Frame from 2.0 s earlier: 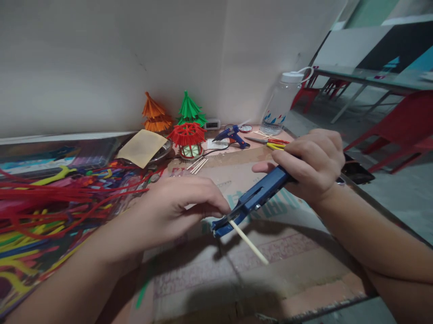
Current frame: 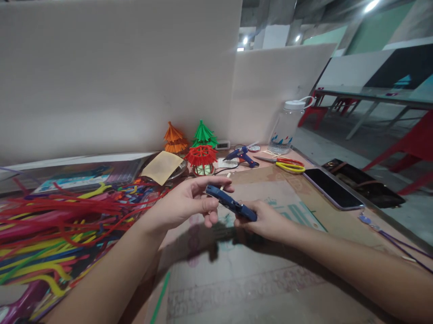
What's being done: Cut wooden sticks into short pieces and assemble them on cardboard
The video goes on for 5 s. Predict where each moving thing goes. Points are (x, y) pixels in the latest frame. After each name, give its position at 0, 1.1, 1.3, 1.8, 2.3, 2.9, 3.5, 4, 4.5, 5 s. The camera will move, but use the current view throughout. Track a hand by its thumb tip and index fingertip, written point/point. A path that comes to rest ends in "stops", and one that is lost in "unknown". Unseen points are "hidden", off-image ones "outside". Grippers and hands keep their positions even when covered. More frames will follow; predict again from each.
blue pipe cutter: (238, 208) (241, 203) (239, 210) (231, 237) (228, 234) (229, 236) (230, 234) (249, 204) (260, 186) (261, 195)
thin wooden stick: hidden hidden hidden hidden hidden hidden (203, 158) (218, 162) (237, 183) (254, 212)
left hand: (223, 203)/(230, 183) (223, 200)/(230, 178) (201, 181)/(204, 167) (195, 185)/(196, 185) (247, 164)/(253, 154) (211, 188)/(208, 183) (198, 168)/(202, 166) (206, 174)/(211, 183) (219, 189)/(223, 200) (227, 204)/(229, 215)
right hand: (233, 226)/(239, 226) (232, 218)/(245, 220) (239, 217)/(240, 212) (239, 230)/(237, 226) (240, 231)/(234, 224) (239, 229)/(235, 224) (239, 229)/(233, 222) (259, 201)/(248, 188) (268, 188)/(257, 168) (262, 191)/(261, 171)

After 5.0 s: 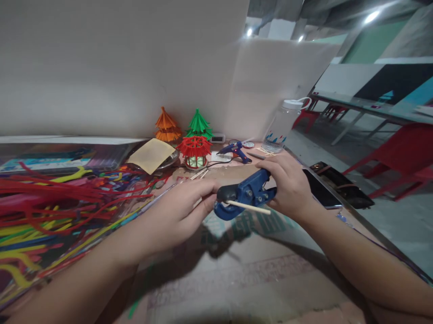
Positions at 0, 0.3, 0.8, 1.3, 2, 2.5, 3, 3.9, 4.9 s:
blue pipe cutter: (252, 191) (260, 198) (264, 204) (263, 208) (263, 210) stops
thin wooden stick: (246, 206) (254, 227) (254, 242) (254, 247) (250, 252) (249, 255) (251, 256) (251, 258) (252, 254)
left hand: (219, 197)/(220, 208) (222, 209)/(228, 218) (225, 216)/(228, 227) (223, 218)/(225, 232) (223, 219)/(224, 234) stops
right hand: (254, 187)/(255, 167) (266, 179)/(266, 169) (261, 182)/(275, 171) (257, 185)/(275, 173) (258, 185)/(274, 178) (258, 184)/(272, 178) (256, 186)/(270, 177) (256, 187)/(272, 180) (258, 188)/(266, 181)

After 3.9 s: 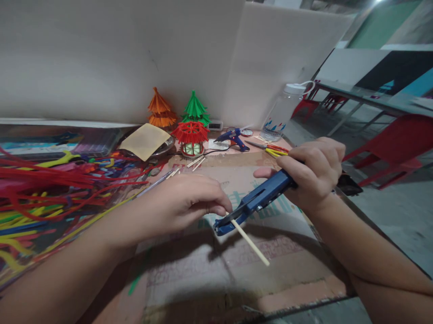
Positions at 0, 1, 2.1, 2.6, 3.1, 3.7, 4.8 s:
thin wooden stick: (248, 239) (249, 236) (251, 249) (250, 249) (249, 250) (253, 243) (251, 243)
left hand: (224, 206)/(224, 220) (221, 206)/(223, 219) (223, 212)/(224, 226) (220, 214)/(222, 230) (220, 214)/(223, 228) (221, 209)/(220, 225) (221, 210)/(223, 226)
right hand: (255, 172)/(271, 165) (256, 173)/(265, 166) (255, 174)/(269, 166) (251, 177)/(265, 167) (252, 177)/(265, 167) (254, 175)/(264, 168) (250, 176)/(261, 168)

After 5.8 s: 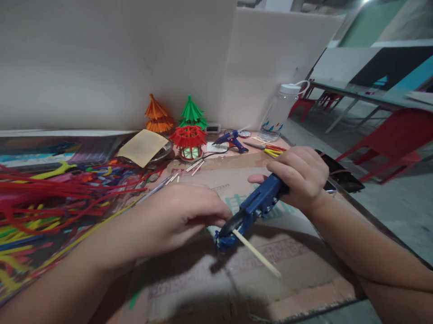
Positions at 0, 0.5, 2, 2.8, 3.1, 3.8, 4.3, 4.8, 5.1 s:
blue pipe cutter: (257, 203) (252, 193) (257, 198) (234, 184) (234, 184) (230, 185) (228, 198) (221, 208) (220, 209)
thin wooden stick: (254, 251) (247, 217) (250, 237) (223, 158) (222, 158) hidden hidden hidden hidden
left hand: (222, 216)/(224, 232) (217, 204)/(218, 218) (214, 210)/(217, 228) (217, 195)/(230, 163) (219, 191)/(228, 163) (218, 190)/(226, 165) (179, 165)/(184, 156) (211, 178)/(214, 140) (191, 166)/(193, 166)
right hand: (252, 176)/(263, 172) (253, 177)/(256, 171) (253, 175)/(262, 169) (231, 196)/(239, 194) (230, 195)/(237, 193) (223, 197)/(237, 199) (234, 197)/(231, 193) (231, 204)/(227, 198) (230, 204)/(226, 198)

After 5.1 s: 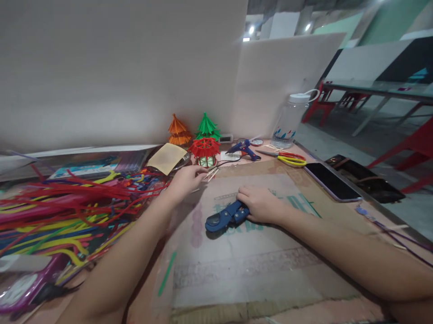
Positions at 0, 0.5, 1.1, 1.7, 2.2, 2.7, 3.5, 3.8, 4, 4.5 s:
blue pipe cutter: (234, 214) (232, 214) (252, 179) (259, 177) (260, 183) (267, 185) (274, 194) (276, 198) stops
thin wooden stick: hidden hidden (224, 155) (239, 168) (253, 189) (259, 202) (266, 227) (268, 232) stops
left hand: (207, 173)/(209, 174) (212, 180)/(209, 174) (216, 165)/(219, 168) (224, 175)/(230, 187) (233, 190)/(233, 205) (230, 191)/(235, 195) (238, 206)/(244, 215) (236, 209)/(245, 218) stops
right hand: (244, 210)/(240, 204) (242, 211)/(239, 204) (248, 186)/(244, 174) (267, 180)/(258, 161) (266, 181)/(261, 164) (275, 170)/(272, 163) (269, 178)/(276, 165) stops

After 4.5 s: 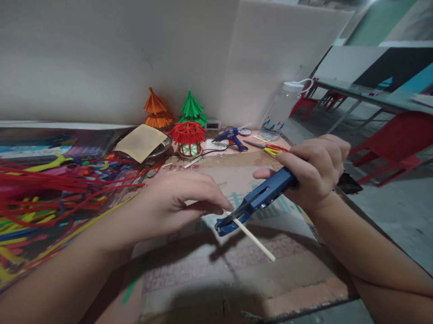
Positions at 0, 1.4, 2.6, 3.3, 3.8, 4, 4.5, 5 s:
blue pipe cutter: (262, 195) (261, 195) hidden (231, 186) (231, 188) (234, 187) (224, 198) (219, 203)
thin wooden stick: (252, 238) (251, 240) (222, 163) (221, 163) (222, 163) (221, 161) (221, 149) (222, 141)
left hand: (218, 207)/(230, 219) (222, 210)/(228, 220) (217, 204)/(236, 166) (216, 201)/(232, 164) (216, 204)/(231, 167) (216, 202)/(230, 167) (185, 167)/(186, 156) (229, 154)/(229, 128)

